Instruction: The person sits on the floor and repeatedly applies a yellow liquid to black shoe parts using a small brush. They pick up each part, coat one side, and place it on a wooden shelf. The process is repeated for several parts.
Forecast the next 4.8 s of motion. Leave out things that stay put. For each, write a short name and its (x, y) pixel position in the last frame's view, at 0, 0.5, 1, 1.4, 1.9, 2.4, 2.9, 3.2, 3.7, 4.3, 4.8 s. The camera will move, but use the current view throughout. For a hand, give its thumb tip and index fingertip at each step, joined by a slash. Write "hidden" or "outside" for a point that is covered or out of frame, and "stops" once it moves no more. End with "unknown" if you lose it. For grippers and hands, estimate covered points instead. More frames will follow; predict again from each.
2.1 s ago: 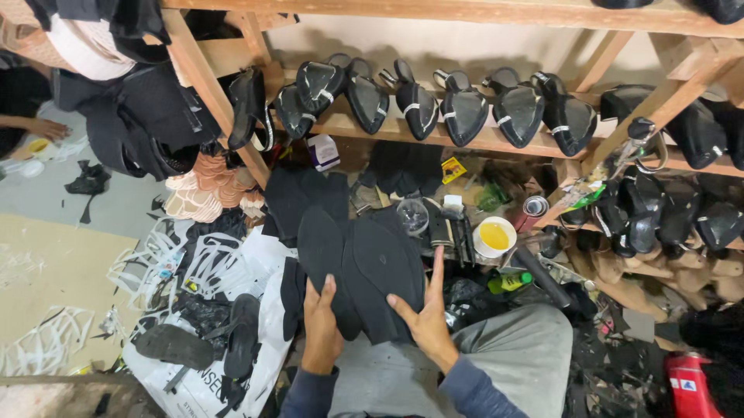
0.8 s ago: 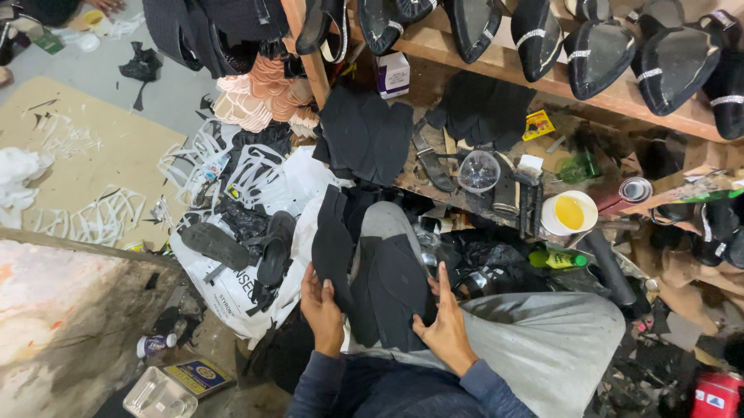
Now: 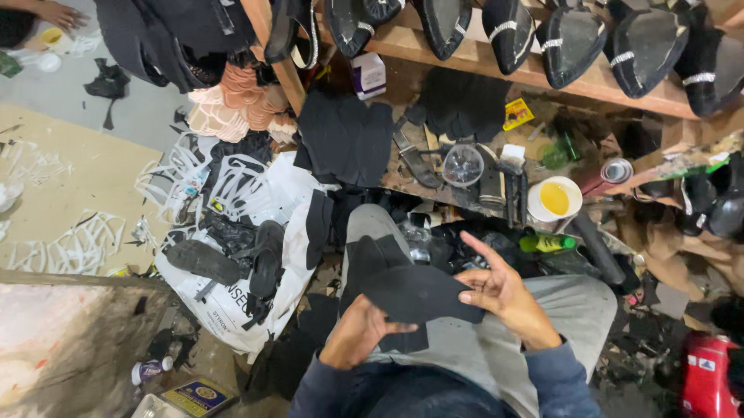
black shoe sole: (421, 295) (415, 277) (457, 263) (461, 265) (474, 247) (510, 233) (513, 232) (509, 235) (502, 227) (501, 223) (504, 220)
left hand: (382, 284)/(407, 280) (394, 249)/(417, 220) (439, 230)/(472, 211) (450, 236)/(475, 215) (461, 213)/(488, 191) (495, 194)/(529, 165) (499, 188)/(542, 168) (499, 199)/(534, 173) (484, 188)/(524, 164) (481, 183)/(524, 158) (481, 177)/(524, 157)
right hand: (461, 300)/(467, 238) (573, 214)/(580, 186) (551, 213)/(539, 202) (567, 220)/(561, 202) (618, 222)/(620, 195) (538, 330)/(492, 250) (497, 320)/(486, 251) (497, 320)/(478, 255) (505, 335)/(477, 275) (504, 333)/(482, 272) (487, 333)/(477, 279)

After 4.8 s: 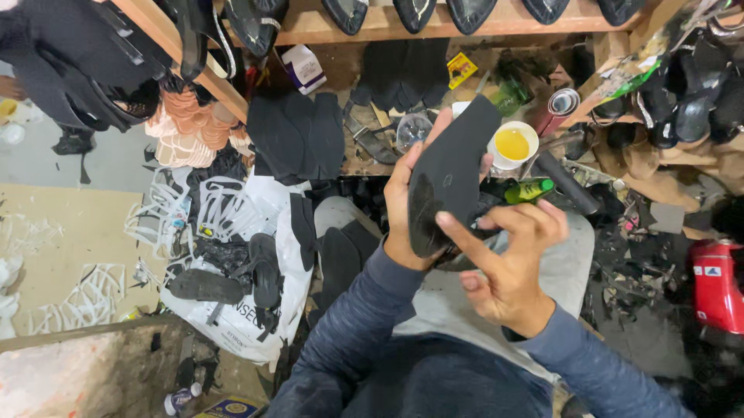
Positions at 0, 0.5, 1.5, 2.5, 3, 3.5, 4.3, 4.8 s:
black shoe sole: (450, 176) (450, 175) (386, 225) (449, 244) (447, 236) (450, 236) (445, 226) (436, 218)
left hand: (417, 139)/(452, 108) (417, 140)/(451, 109) (374, 200)/(396, 175) (419, 212)/(445, 174) (412, 209)/(450, 168) (388, 200)/(458, 177) (362, 191)/(453, 163) (347, 183)/(443, 152)
right hand: (452, 291)/(436, 242) (457, 281)/(447, 233) (487, 174)/(505, 137) (500, 219)/(451, 174) (467, 238)/(466, 169) (457, 264)/(444, 188) (443, 288)/(431, 218) (440, 288)/(425, 225)

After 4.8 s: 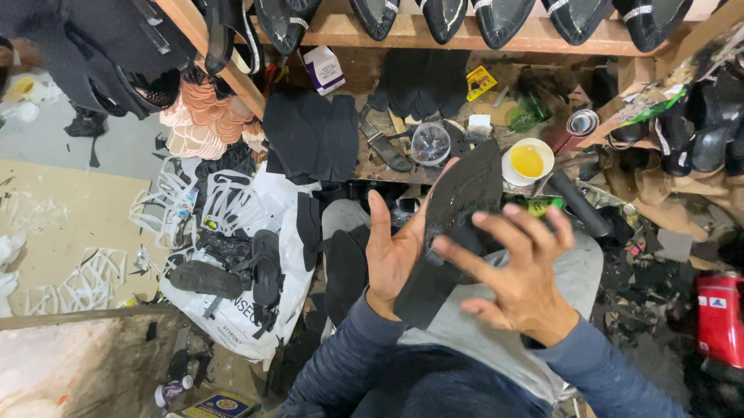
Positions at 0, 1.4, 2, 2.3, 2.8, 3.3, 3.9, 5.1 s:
black shoe sole: (452, 232) (464, 206) (467, 209) (461, 202) (464, 196) (451, 190) (458, 193) (448, 207)
left hand: (365, 190)/(463, 166) (399, 175)/(472, 155) (386, 175)/(472, 152) (377, 170)/(466, 147) (374, 172)/(463, 144) (370, 169)/(448, 135) (374, 171)/(460, 149) (410, 202)/(438, 192)
right hand: (453, 303)/(440, 238) (488, 276)/(456, 220) (460, 270)/(452, 203) (454, 298)/(443, 232) (449, 314)/(436, 243) (486, 342)/(440, 270) (474, 256)/(453, 200) (497, 216)/(489, 175)

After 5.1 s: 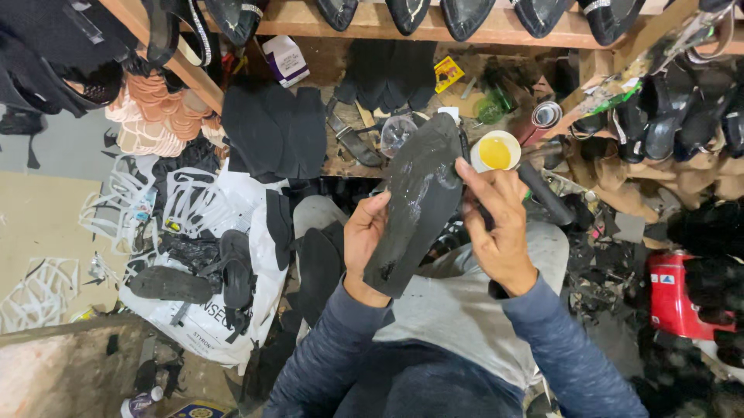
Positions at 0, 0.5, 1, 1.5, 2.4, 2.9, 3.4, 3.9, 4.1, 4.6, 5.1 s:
black shoe sole: (416, 203) (400, 201) (417, 192) (404, 180) (409, 204) (408, 219) (403, 219) (418, 231) (414, 227) (447, 145) outside
left hand: (379, 199)/(406, 188) (367, 194)/(395, 179) (382, 181)/(410, 166) (379, 171)/(404, 148) (379, 193)/(405, 147) (378, 202)/(405, 164) (370, 206)/(395, 163) (379, 227)/(409, 185) (375, 219)/(400, 177) (401, 124)/(430, 96) outside
right hand: (466, 211)/(456, 169) (456, 240)/(429, 219) (454, 258)/(434, 226) (444, 281)/(405, 275) (485, 217)/(431, 195) (478, 206)/(437, 188) (488, 198)/(432, 195) (497, 161)/(449, 140) (506, 160)/(466, 137) (535, 211)/(522, 182) (518, 260)/(530, 232)

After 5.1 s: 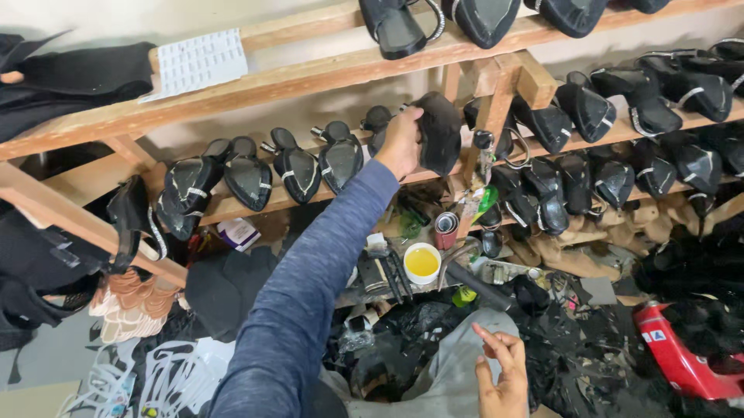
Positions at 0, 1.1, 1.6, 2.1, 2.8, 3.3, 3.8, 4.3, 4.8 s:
black shoe sole: (438, 132) hidden (424, 160) stops
black shoe sole: hidden outside outside (324, 354) (339, 392) (360, 349) (374, 322) (375, 325) (364, 320)
left hand: (424, 101)/(428, 103) (270, 397)/(260, 379) outside (330, 387)/(323, 356) (318, 379)/(338, 336) (343, 336)/(358, 302) (356, 307)/(370, 272) (352, 309)/(374, 273) (351, 311)/(360, 274)
right hand: (480, 359)/(477, 327) (461, 331)/(451, 306) (430, 302)/(427, 267) (377, 358)/(387, 283) (419, 278)/(433, 261) (422, 272)/(435, 272) (378, 398)/(347, 339) (368, 406)/(350, 340) outside/(345, 378)

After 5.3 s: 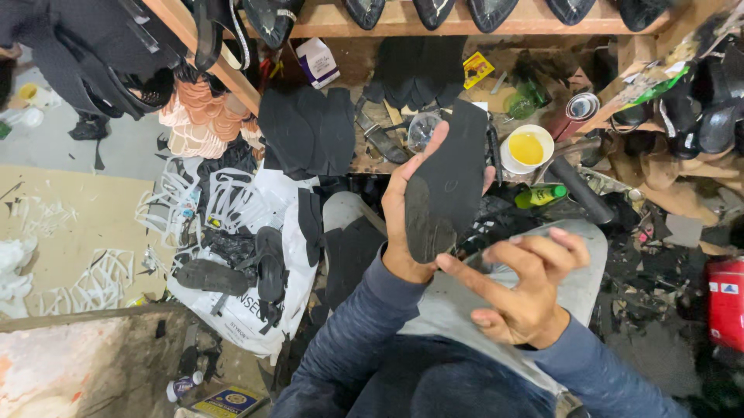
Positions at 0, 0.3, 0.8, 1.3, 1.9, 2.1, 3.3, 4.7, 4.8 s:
black shoe sole: (446, 183) (448, 183) (444, 203) (441, 185) (403, 243) (404, 241) (459, 236) (415, 218) (413, 214)
left hand: (415, 158)/(445, 120) (420, 158)/(451, 121) (430, 171)/(469, 153) (410, 180)/(445, 159) (378, 226)/(401, 205) (376, 223)/(405, 202) (393, 199)/(466, 178) (374, 207)/(400, 196) (371, 206)/(397, 193)
right hand: (473, 301)/(451, 242) (485, 295)/(456, 238) (488, 275)/(502, 203) (459, 245)/(510, 154) (501, 165)/(522, 145) (507, 160)/(524, 149) (466, 266)/(455, 197) (500, 162)/(521, 157) (504, 152)/(529, 155)

